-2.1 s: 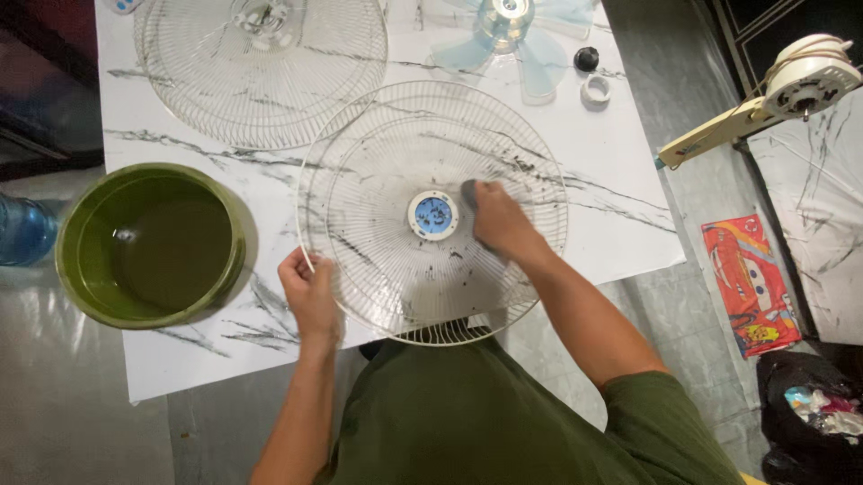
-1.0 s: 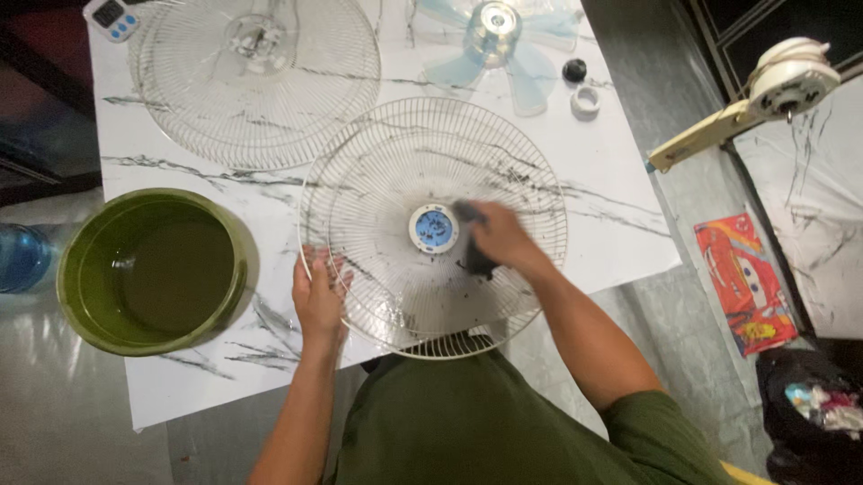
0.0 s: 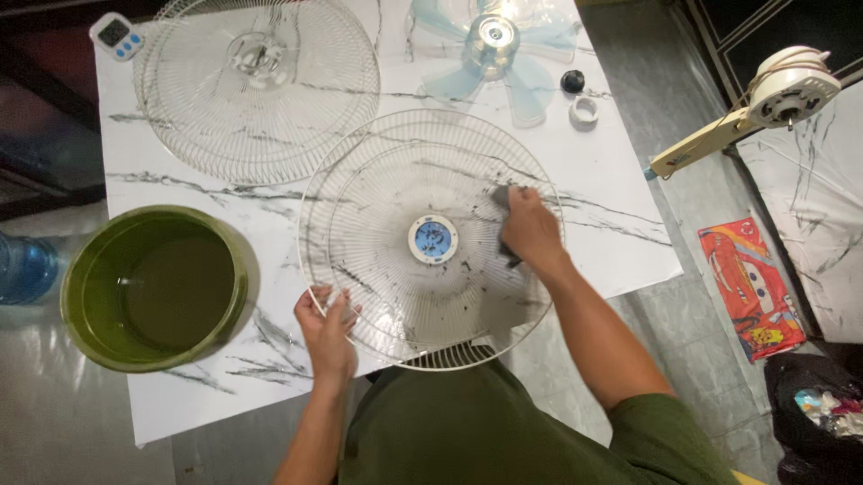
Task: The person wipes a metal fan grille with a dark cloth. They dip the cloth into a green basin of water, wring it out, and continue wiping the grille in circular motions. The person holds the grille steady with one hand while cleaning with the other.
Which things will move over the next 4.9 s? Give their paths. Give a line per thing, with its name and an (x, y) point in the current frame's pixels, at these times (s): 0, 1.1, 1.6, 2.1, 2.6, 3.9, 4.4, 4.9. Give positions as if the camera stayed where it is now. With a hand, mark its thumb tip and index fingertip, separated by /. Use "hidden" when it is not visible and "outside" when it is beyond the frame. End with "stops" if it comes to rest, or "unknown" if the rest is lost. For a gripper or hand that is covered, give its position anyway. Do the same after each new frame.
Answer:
dark cloth: (504, 213) (474, 209) (467, 223) (459, 220) (459, 218) (485, 169) (490, 181) (485, 173)
left hand: (336, 294)/(314, 279) (327, 289)/(311, 265) (328, 291)/(300, 263) (329, 294)/(306, 266) (331, 292)/(309, 263) (332, 288)/(319, 270) (332, 278)/(308, 268) (331, 265)/(318, 252)
right hand: (506, 220)/(502, 199) (486, 220)/(484, 193) (479, 236)/(473, 215) (474, 229)/(471, 210) (474, 232)/(468, 210) (497, 192)/(489, 164) (498, 194)/(487, 172) (491, 193)/(484, 168)

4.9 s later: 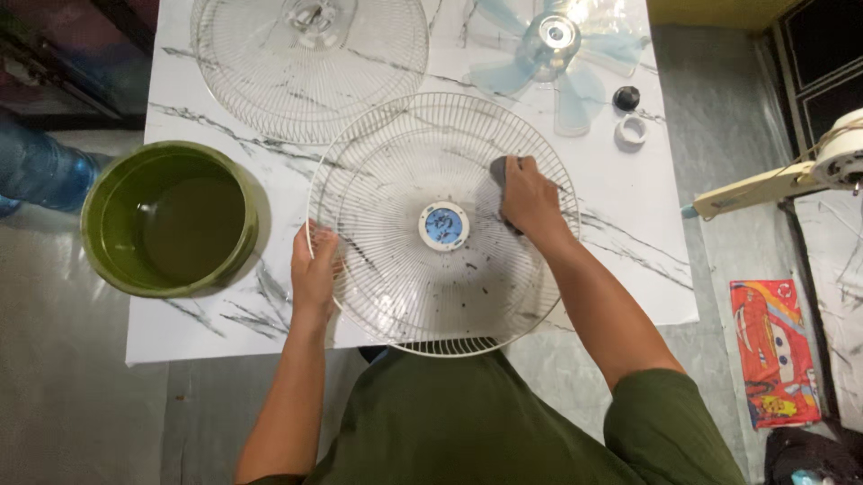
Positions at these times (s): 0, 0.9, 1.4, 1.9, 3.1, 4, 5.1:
white wire fan grille with blue center cap: (444, 226) (423, 218) (423, 223) (437, 221) (441, 223) (438, 220) (432, 225)
dark cloth: (500, 179) (502, 201) (491, 225) (513, 224) (470, 202) (438, 130) (437, 190)
left hand: (328, 237)/(320, 222) (299, 236)/(302, 218) (300, 244)/(298, 225) (314, 237)/(302, 222) (318, 238)/(313, 220) (319, 241)/(312, 224) (313, 234)/(308, 217)
right hand: (502, 200)/(501, 174) (499, 218)/(502, 198) (496, 233)/(507, 218) (515, 233)/(518, 222) (480, 204)/(464, 185) (457, 149)/(435, 125) (458, 198)/(436, 181)

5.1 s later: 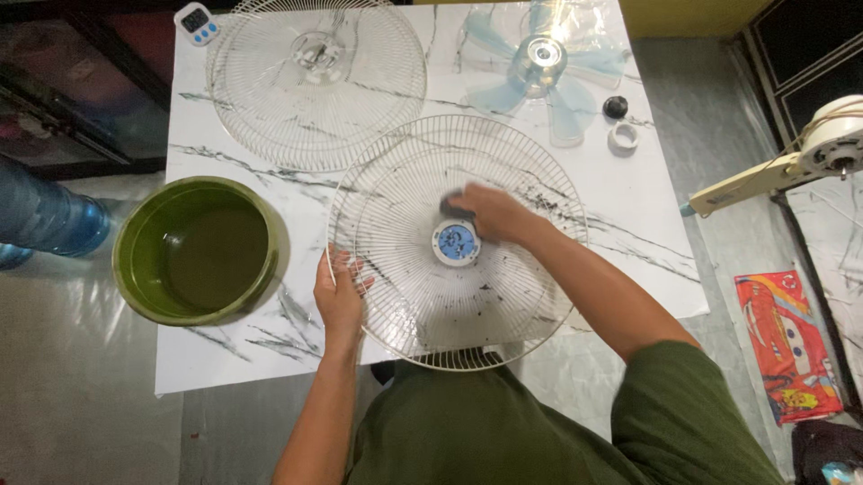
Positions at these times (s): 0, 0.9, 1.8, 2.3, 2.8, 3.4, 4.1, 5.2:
dark cloth: (457, 209) (473, 248) (472, 237) (480, 263) (484, 261) (493, 264) (488, 225) (510, 228)
left hand: (343, 260)/(336, 243) (336, 268)/(331, 250) (336, 262)/(325, 243) (340, 261)/(332, 242) (345, 272)/(332, 251) (347, 273)/(333, 252) (345, 271)/(332, 249) (326, 250)/(315, 231)
right hand: (478, 215)/(455, 200) (483, 261)/(484, 237) (484, 248)/(483, 225) (491, 275)/(476, 248) (496, 267)/(485, 246) (508, 273)/(489, 258) (508, 248)/(489, 222) (515, 238)/(518, 219)

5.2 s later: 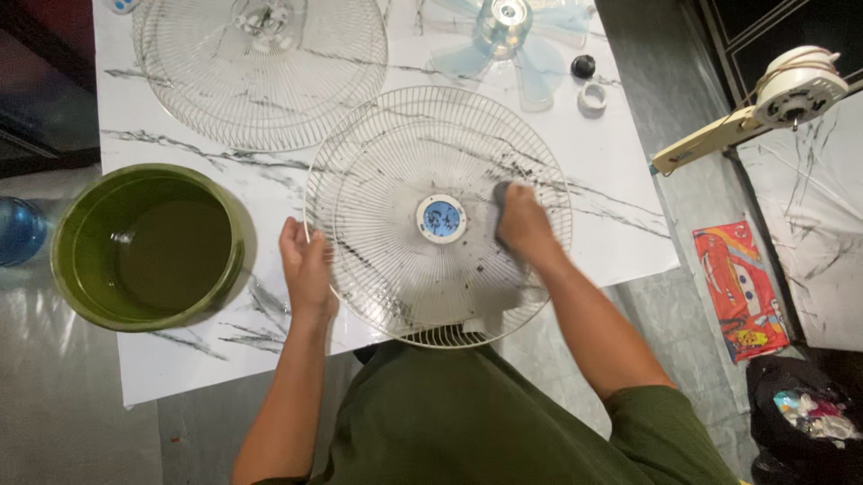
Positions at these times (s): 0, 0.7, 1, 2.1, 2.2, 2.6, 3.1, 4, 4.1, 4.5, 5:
dark cloth: (500, 202) (448, 222) (479, 193) (466, 199) (467, 135) (469, 189) (452, 125) (504, 201) (498, 196) (505, 195) (504, 210)
left hand: (315, 239)/(300, 220) (314, 246)/(303, 226) (306, 224)/(302, 210) (323, 253)/(324, 240) (326, 255)/(329, 242) (332, 253)/(329, 237) (334, 247)/(327, 232) (325, 255)/(312, 231) (323, 255)/(308, 230) (307, 229)/(288, 208) (306, 220)/(291, 200)
right hand: (506, 212)/(507, 192) (460, 209)/(458, 192) (490, 204)/(489, 181) (474, 185)/(452, 166) (482, 157)/(464, 134) (476, 183)/(450, 170) (468, 145)/(450, 125) (508, 204)/(505, 176) (503, 212)/(508, 184) (501, 203)/(506, 179) (503, 212)/(509, 190)

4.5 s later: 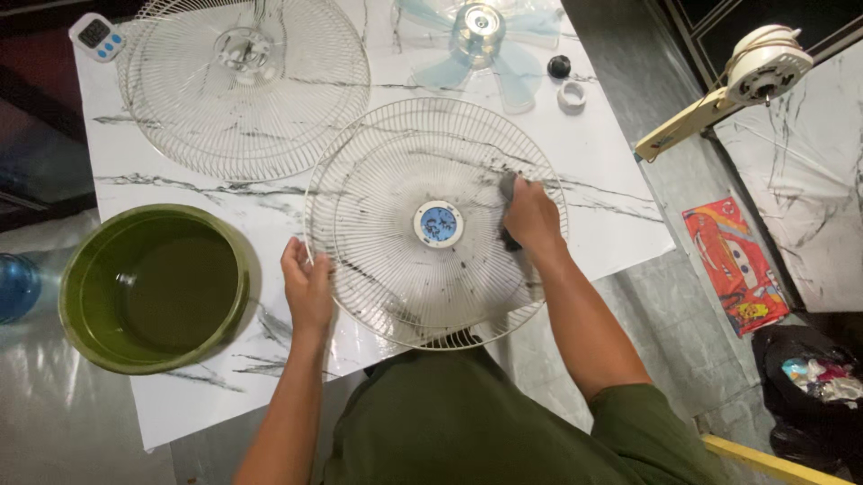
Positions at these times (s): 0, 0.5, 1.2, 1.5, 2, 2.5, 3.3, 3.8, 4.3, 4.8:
dark cloth: (507, 202) (508, 217) (459, 237) (491, 198) (473, 188) (464, 189) (510, 199) (495, 209) (500, 233) (501, 219)
left hand: (321, 257)/(299, 238) (319, 249)/(301, 230) (325, 276)/(319, 258) (335, 284)/(326, 266) (349, 286)/(335, 271) (349, 287)/(337, 268) (348, 287)/(333, 267) (321, 250)/(296, 234) (309, 240)/(292, 223) (317, 244)/(299, 230)
right hand: (504, 210)/(506, 186) (507, 219)/(511, 197) (475, 240)/(468, 220) (500, 209)/(501, 188) (490, 200)/(478, 175) (479, 200)/(465, 180) (511, 203)/(507, 177) (499, 217)/(501, 196) (505, 237)/(508, 211) (507, 227)/(514, 205)

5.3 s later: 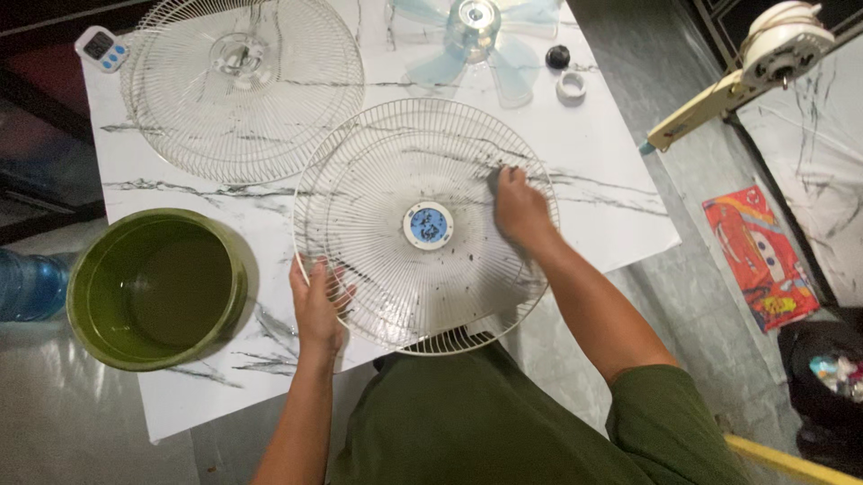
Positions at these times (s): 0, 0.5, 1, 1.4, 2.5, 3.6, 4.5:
dark cloth: (496, 186) (477, 155) (452, 157) (471, 157) (456, 215) (442, 233) (457, 248)
left hand: (317, 269)/(304, 254) (341, 283)/(327, 267) (343, 289)/(331, 274) (342, 292)/(328, 276) (315, 279)/(299, 259) (318, 283)/(299, 269) (301, 255)/(293, 238)
right hand: (505, 199)/(506, 172) (489, 168)/(482, 142) (467, 166)/(453, 149) (485, 170)/(473, 153) (468, 232)/(466, 201) (453, 230)/(443, 202) (465, 242)/(458, 212)

